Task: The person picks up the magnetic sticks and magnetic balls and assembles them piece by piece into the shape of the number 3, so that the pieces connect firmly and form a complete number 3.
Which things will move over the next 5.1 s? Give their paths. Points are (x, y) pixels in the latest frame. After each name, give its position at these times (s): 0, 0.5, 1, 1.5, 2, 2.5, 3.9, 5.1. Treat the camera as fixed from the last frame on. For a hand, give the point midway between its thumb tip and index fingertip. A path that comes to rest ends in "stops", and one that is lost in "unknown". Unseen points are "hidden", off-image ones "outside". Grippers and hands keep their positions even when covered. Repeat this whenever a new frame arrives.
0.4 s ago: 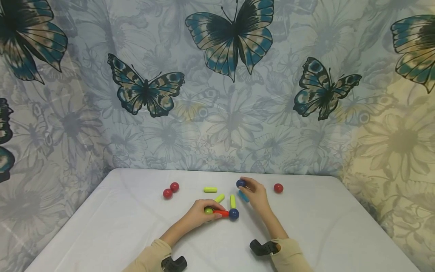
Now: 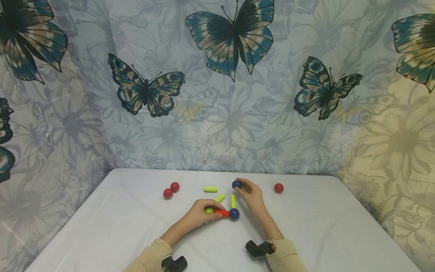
dark blue magnetic ball: (237, 185) (235, 186) (233, 189) (231, 193) stops
right hand: (242, 184) (240, 186) (239, 188) (240, 190) (238, 191) (240, 189) (249, 193) (249, 187)

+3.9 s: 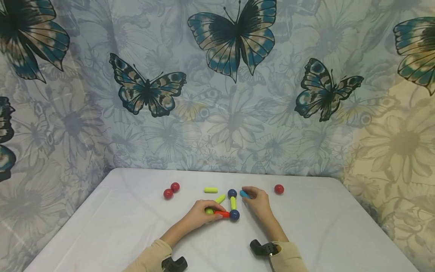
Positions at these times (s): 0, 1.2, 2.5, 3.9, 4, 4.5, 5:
light blue magnetic stick: (245, 195) (243, 189) (236, 182) (231, 183) stops
right hand: (249, 194) (250, 188) (243, 179) stops

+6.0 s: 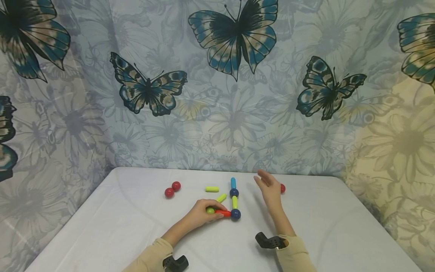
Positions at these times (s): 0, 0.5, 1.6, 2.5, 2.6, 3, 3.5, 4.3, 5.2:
red magnetic ball: (281, 188) hidden (279, 189) (275, 188) (273, 187) (268, 186) (255, 183) (241, 176) (236, 174)
right hand: (263, 174) (278, 174) (285, 189) (281, 187) (280, 187) (274, 185) (262, 181) (248, 174) (242, 173)

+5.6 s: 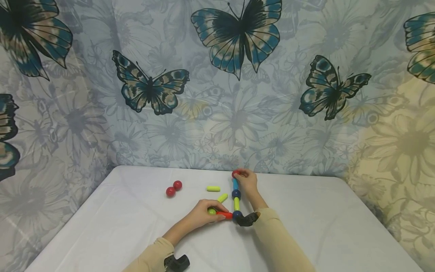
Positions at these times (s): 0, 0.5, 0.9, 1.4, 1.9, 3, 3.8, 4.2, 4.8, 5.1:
left hand: (233, 215) (233, 215) (233, 216) (233, 216) (233, 215) (231, 205) (217, 188) stops
right hand: (243, 173) (243, 175) (242, 176) (243, 181) (242, 188) stops

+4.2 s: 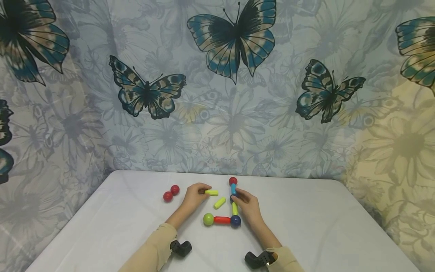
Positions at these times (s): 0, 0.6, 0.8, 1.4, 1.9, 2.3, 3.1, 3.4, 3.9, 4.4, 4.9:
lime green magnetic stick: (211, 193) (212, 192) (212, 190) (214, 185) (218, 181) (220, 179) (222, 180) stops
left hand: (216, 193) (216, 193) (217, 192) (219, 187) (222, 183) (224, 181) (226, 181) (226, 180) (225, 182) (225, 183) (220, 182)

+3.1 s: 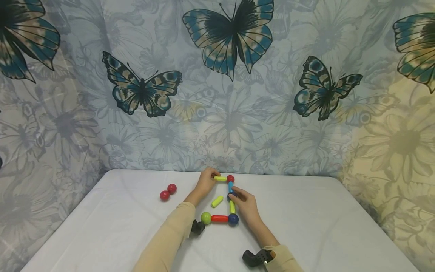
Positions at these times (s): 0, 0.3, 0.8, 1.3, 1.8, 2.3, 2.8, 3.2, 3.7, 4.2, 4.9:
left hand: (224, 179) (224, 179) (222, 180) (222, 181) (218, 181) (208, 180) (193, 177) (184, 181) (180, 187) stops

